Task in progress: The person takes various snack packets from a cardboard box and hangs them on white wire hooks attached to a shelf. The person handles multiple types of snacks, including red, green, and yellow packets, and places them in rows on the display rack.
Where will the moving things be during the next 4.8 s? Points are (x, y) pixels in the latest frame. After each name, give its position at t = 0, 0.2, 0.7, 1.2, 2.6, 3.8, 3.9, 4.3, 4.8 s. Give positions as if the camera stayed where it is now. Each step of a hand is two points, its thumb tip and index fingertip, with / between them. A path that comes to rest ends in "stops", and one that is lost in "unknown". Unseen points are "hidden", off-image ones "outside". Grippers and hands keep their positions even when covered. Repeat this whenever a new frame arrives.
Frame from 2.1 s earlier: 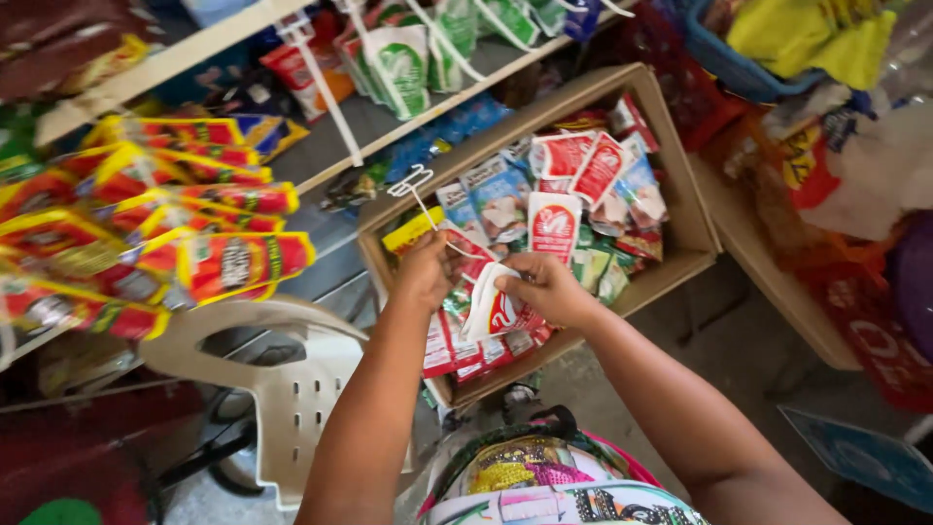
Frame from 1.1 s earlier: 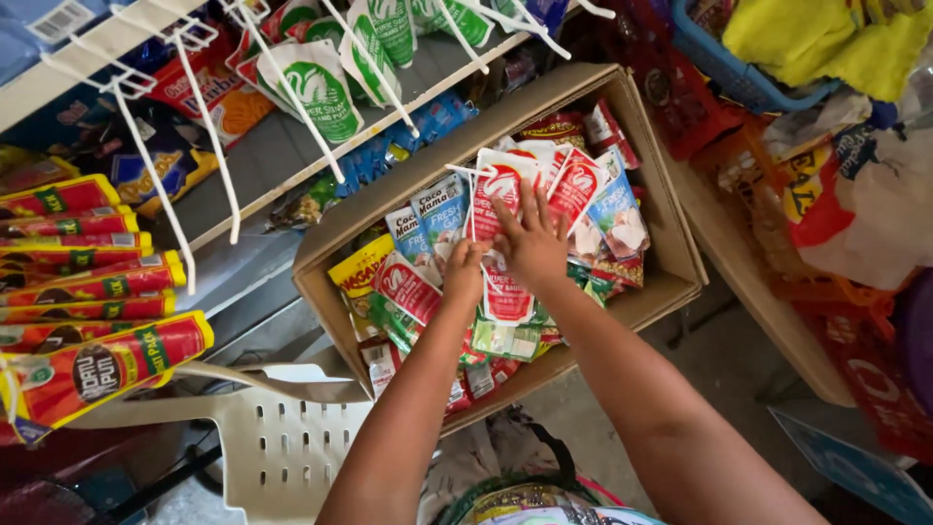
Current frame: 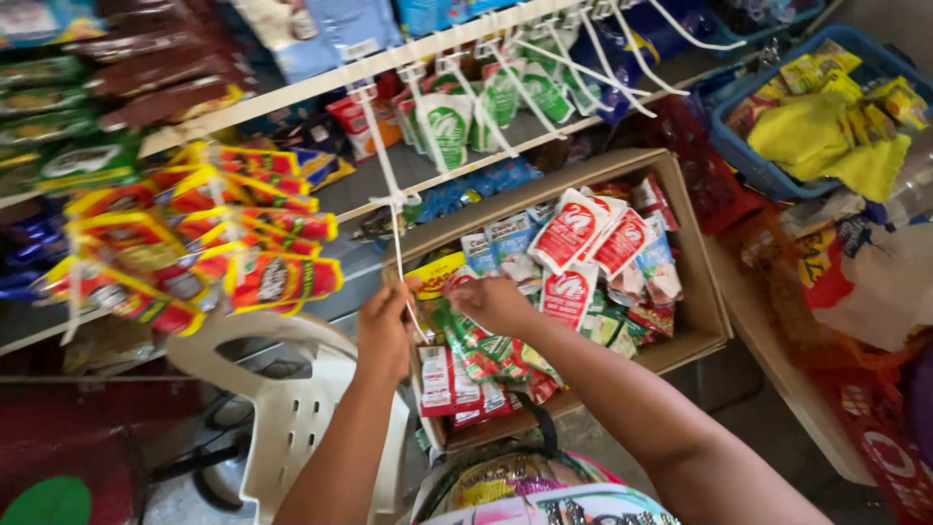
white wire hook: (399, 255) (336, 233) (289, 146) (310, 145) (326, 149) stops
bunch of red and yellow Datu Puti pouches: (281, 279) (281, 279) (281, 279) (281, 279) (284, 276) (400, 319) (429, 319) (479, 277) (496, 268)
left hand: (401, 287)/(419, 286) (351, 259)/(369, 256) (333, 155)/(351, 156) (336, 162)/(349, 160) (278, 297)/(213, 281) (414, 331)/(396, 305) (437, 328)/(424, 305) (487, 291)/(476, 286) (492, 313)/(481, 293)
right hand: (455, 303)/(452, 294) (400, 293)/(393, 291) (336, 215)/(333, 231) (343, 200)/(341, 225) (295, 266)/(286, 238) (413, 290)/(413, 295) (443, 288)/(442, 290) (502, 296)/(503, 269) (511, 323)/(492, 295)

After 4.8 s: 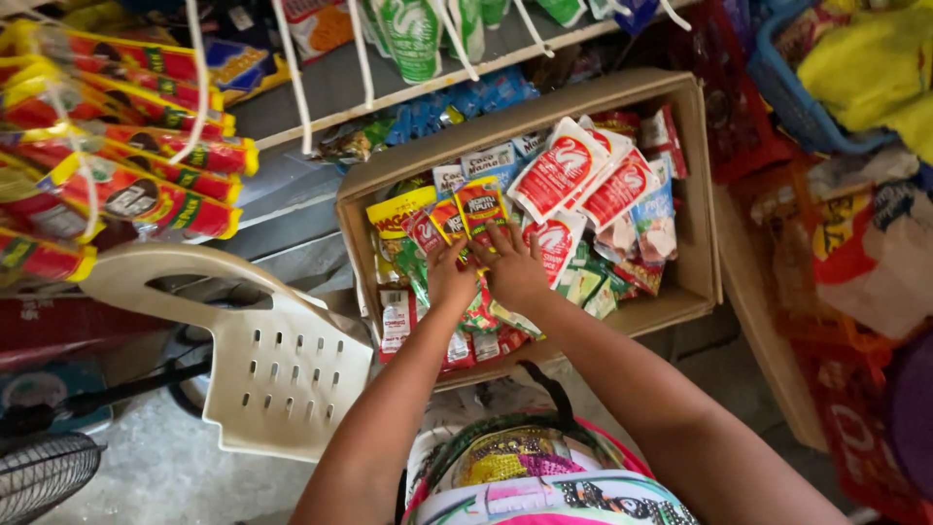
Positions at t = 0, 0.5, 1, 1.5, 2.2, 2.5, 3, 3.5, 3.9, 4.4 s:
bunch of red and yellow Datu Puti pouches: (478, 211) (460, 194) (460, 194) (460, 194) (460, 194) (460, 194) (460, 194) (460, 194) (460, 194) hidden
bunch of red and yellow Datu Puti pouches: (143, 197) (143, 197) (143, 197) (158, 188) (174, 238) (186, 253) (333, 267) (446, 244) (475, 194) (475, 178)
left hand: (473, 261)/(462, 237) (369, 266)/(358, 252) (178, 225)/(108, 197) (185, 193)/(123, 158) (184, 240)/(154, 223) (190, 257)/(146, 234) (327, 278)/(308, 233) (431, 239)/(435, 232) (476, 198)/(450, 166) (483, 234)/(474, 195)
right hand: (490, 276)/(471, 242) (423, 266)/(407, 238) (188, 193)/(170, 156) (178, 170)/(168, 128) (179, 205)/(184, 197) (190, 229)/(197, 220) (341, 233)/(345, 248) (460, 231)/(469, 208) (484, 208)/(498, 157) (484, 237)/(483, 200)

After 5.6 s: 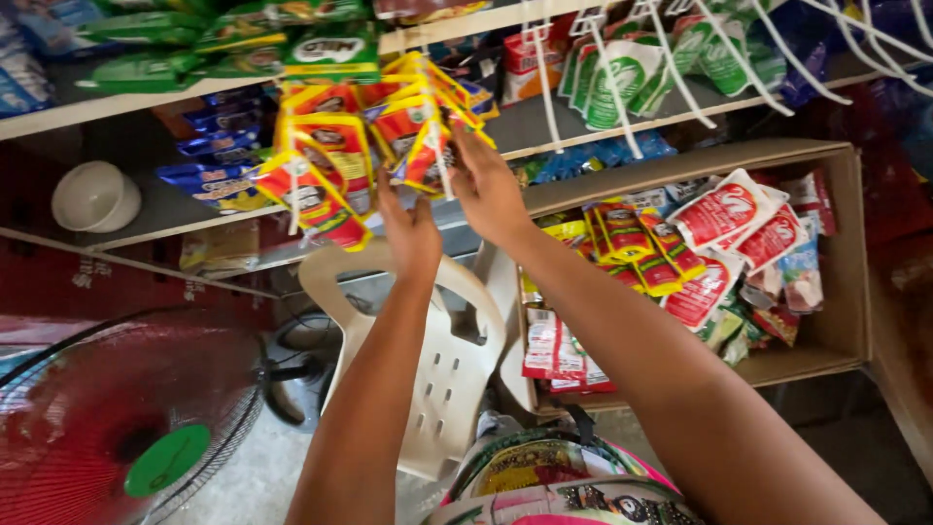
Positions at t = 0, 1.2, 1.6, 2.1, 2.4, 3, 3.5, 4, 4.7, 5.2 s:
bunch of red and yellow Datu Puti pouches: (429, 157) (444, 201) (456, 228) (503, 266) (578, 281) (643, 197) (644, 207) (641, 228) (660, 237) (660, 237)
left hand: (420, 201)/(380, 168) (434, 208)/(422, 185) (442, 234)/(426, 206) (484, 272)/(467, 250) (556, 272)/(547, 257) (635, 200)/(620, 198) (631, 238)/(606, 206) (596, 264)/(588, 254) (414, 180)/(379, 147) (426, 146)/(386, 112)
right hand: (454, 174)/(456, 128) (449, 168)/(456, 161) (455, 196)/(467, 188) (497, 232)/(508, 226) (580, 248)/(583, 241) (665, 245)/(679, 205) (648, 254)/(659, 223) (636, 258)/(658, 221) (441, 159)/(444, 119) (431, 114)/(444, 101)

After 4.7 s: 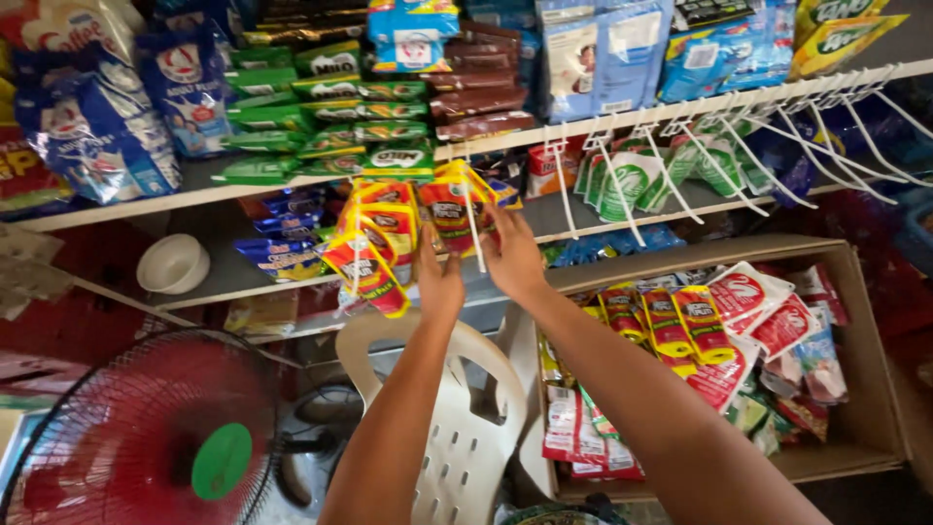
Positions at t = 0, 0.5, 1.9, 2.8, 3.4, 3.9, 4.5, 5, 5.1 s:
bunch of red and yellow Datu Puti pouches: (453, 214) (459, 209) (598, 326) (587, 324) (569, 346) stops
bunch of red and yellow Datu Puti pouches: hidden hidden (488, 197) (488, 197) (488, 197) (462, 187) (457, 215) (482, 277) (489, 282)
left hand: (454, 255)/(425, 225) (466, 226)/(433, 196) (612, 356)/(599, 332) (588, 352)/(571, 337) (542, 324)/(538, 313) (449, 245)/(464, 244) (484, 251)/(489, 259) (479, 244)/(482, 256) (482, 250)/(469, 252)
right hand: (482, 239)/(486, 204) (474, 200)/(486, 189) (617, 305)/(621, 299) (630, 379)/(619, 343) (571, 328)/(564, 308) (478, 193)/(487, 166) (466, 192)/(474, 194) (488, 247)/(491, 253) (490, 252)/(490, 254)

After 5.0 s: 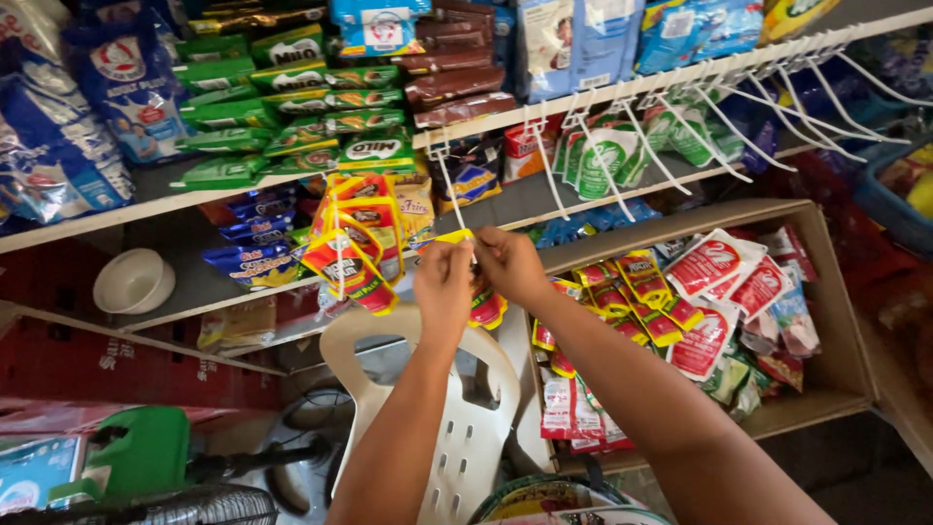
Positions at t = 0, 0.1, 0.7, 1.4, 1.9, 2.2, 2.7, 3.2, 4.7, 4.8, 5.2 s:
bunch of red and yellow Datu Puti pouches: (472, 280) (479, 286) (507, 307) (590, 344) (657, 304) (653, 292) (629, 292) (655, 286) (673, 290) stops
bunch of red and yellow Datu Puti pouches: (347, 271) (347, 271) (347, 271) (347, 271) (347, 271) (347, 271) (347, 271) (347, 271) (381, 275) (380, 273) (388, 286)
left hand: (467, 245)/(470, 257) (471, 253)/(458, 256) (505, 262)/(490, 263) (581, 334)/(569, 305) (691, 302)/(661, 296) (654, 316)/(624, 289) (612, 311)/(596, 289) (626, 336)/(604, 315) (352, 255)/(337, 241) (357, 263)/(339, 249) (354, 272)/(340, 259)
right hand: (475, 247)/(478, 252) (478, 253)/(477, 254) (506, 273)/(506, 272) (624, 305)/(618, 314) (709, 271)/(703, 267) (678, 318)/(686, 289) (666, 317)/(666, 285) (643, 325)/(645, 295) (386, 267)/(396, 220) (381, 261)/(390, 218) (389, 250)/(392, 243)

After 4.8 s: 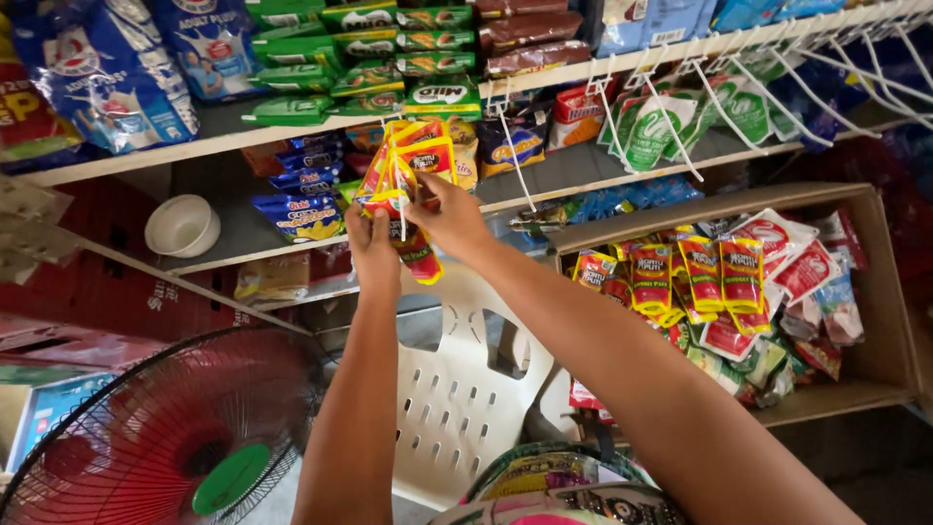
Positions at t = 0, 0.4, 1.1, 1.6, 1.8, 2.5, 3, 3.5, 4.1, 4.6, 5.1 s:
bunch of red and yellow Datu Puti pouches: (404, 226) (411, 239) (456, 287) (621, 286) (669, 277) (651, 260) (646, 271) stops
bunch of red and yellow Datu Puti pouches: hidden (432, 176) (432, 176) (432, 176) (432, 176) (432, 176) (432, 176) (404, 197) (412, 218) (418, 253) (465, 294)
left hand: (381, 214)/(366, 200) (378, 222)/(365, 208) (443, 303)/(417, 280) (633, 318)/(625, 306) (680, 309)/(669, 295) (633, 301)/(632, 286) (414, 254)/(411, 251) (377, 188)/(352, 159) (397, 206)/(381, 198) (391, 233)/(388, 229) (420, 276)/(415, 271)
right hand: (405, 212)/(416, 170) (413, 201)/(417, 195) (481, 272)/(482, 272) (658, 277)/(658, 276) (708, 284)/(713, 264) (682, 291)/(679, 263) (510, 270)/(503, 242) (406, 197)/(429, 147) (420, 199)/(414, 187) (426, 229)/(423, 211) (460, 269)/(455, 256)

